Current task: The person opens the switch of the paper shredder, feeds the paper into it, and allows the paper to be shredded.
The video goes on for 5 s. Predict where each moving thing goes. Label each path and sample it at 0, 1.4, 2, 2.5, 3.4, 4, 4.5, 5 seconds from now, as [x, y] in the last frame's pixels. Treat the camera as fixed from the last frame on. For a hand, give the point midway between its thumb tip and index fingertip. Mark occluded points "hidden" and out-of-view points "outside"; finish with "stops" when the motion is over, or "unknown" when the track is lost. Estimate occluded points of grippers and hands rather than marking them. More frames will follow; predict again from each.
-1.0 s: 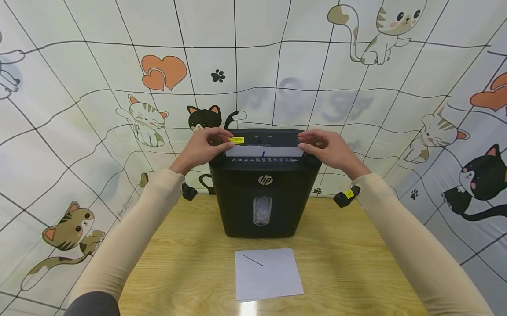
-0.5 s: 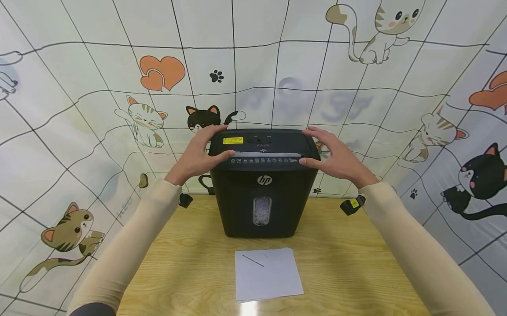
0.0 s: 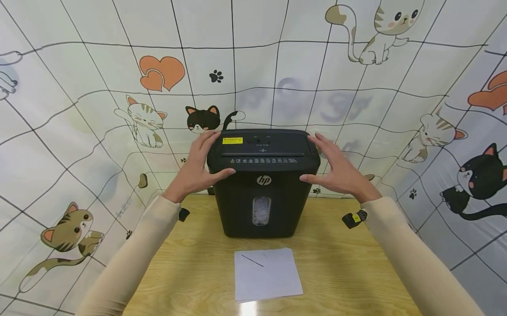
white paper sheet with dark diagonal line: [267, 274] [267, 274] [267, 274] [267, 274] [267, 274] [266, 269] [265, 253] [265, 236]
left hand: [229, 152] [219, 218] [232, 245] [243, 256] [243, 260] [241, 255] [240, 241] [238, 227]
right hand: [309, 157] [315, 210] [300, 236] [288, 251] [289, 255] [293, 255] [296, 247] [297, 230]

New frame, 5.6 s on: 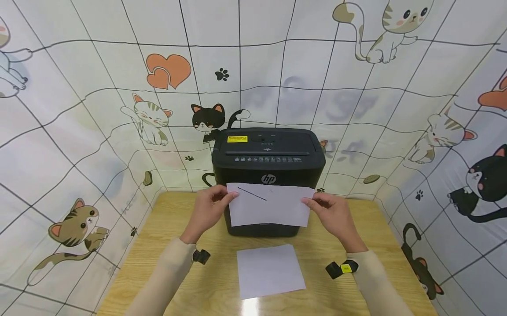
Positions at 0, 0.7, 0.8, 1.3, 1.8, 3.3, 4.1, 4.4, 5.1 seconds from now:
white paper sheet with dark diagonal line: [269, 205] [272, 171] [272, 165] [274, 138] [274, 129] [269, 135] [268, 138] [268, 138] [268, 145]
left hand: [238, 198] [237, 167] [237, 162] [237, 131] [239, 123] [237, 133] [236, 138] [237, 140] [236, 145]
right hand: [309, 204] [315, 168] [316, 163] [318, 135] [316, 124] [308, 135] [306, 140] [307, 141] [305, 147]

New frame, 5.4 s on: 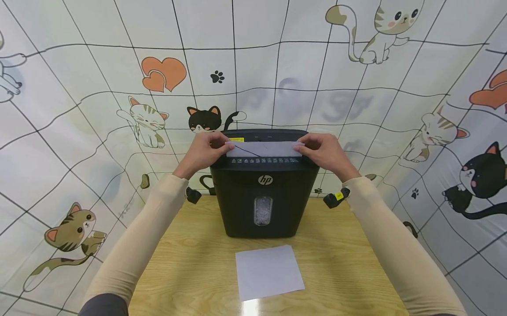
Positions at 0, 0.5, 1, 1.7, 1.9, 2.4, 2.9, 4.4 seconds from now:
left hand: [235, 146] [237, 142] [233, 144] [219, 173] [218, 183] [221, 210] [225, 232] [245, 267]
right hand: [298, 147] [298, 146] [302, 148] [317, 171] [319, 180] [315, 205] [306, 228] [290, 258]

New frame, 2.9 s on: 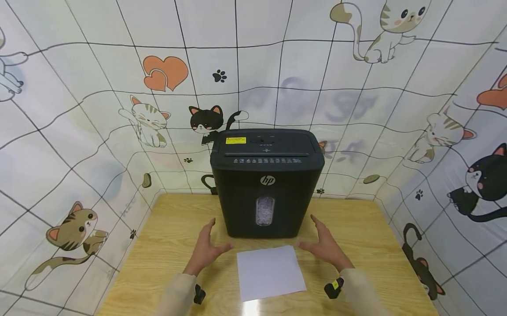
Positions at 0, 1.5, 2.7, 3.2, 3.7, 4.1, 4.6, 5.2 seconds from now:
blank white paper sheet: [270, 272] [270, 272] [266, 268] [269, 255] [269, 240] [268, 227] [270, 209] [273, 183]
left hand: [226, 232] [246, 267] [242, 261] [244, 250] [242, 236] [240, 223] [237, 205] [237, 180]
right hand: [308, 229] [292, 259] [295, 258] [299, 247] [301, 233] [302, 221] [309, 202] [317, 177]

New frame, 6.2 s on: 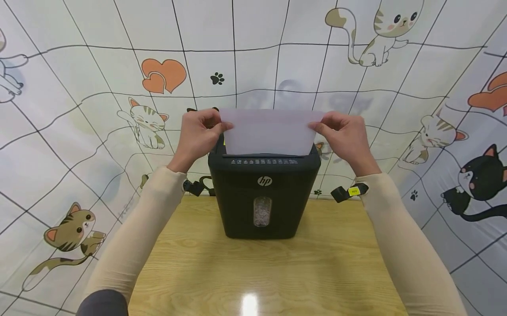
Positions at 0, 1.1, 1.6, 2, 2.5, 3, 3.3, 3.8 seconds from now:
blank white paper sheet: [269, 133] [265, 137] [264, 138] [264, 140] [264, 141] stops
left hand: [230, 128] [231, 133] [233, 137] [233, 139] [233, 140] [233, 141] [233, 142] [232, 147]
right hand: [315, 127] [305, 133] [304, 137] [303, 139] [302, 141] [301, 141] [302, 141] [302, 146]

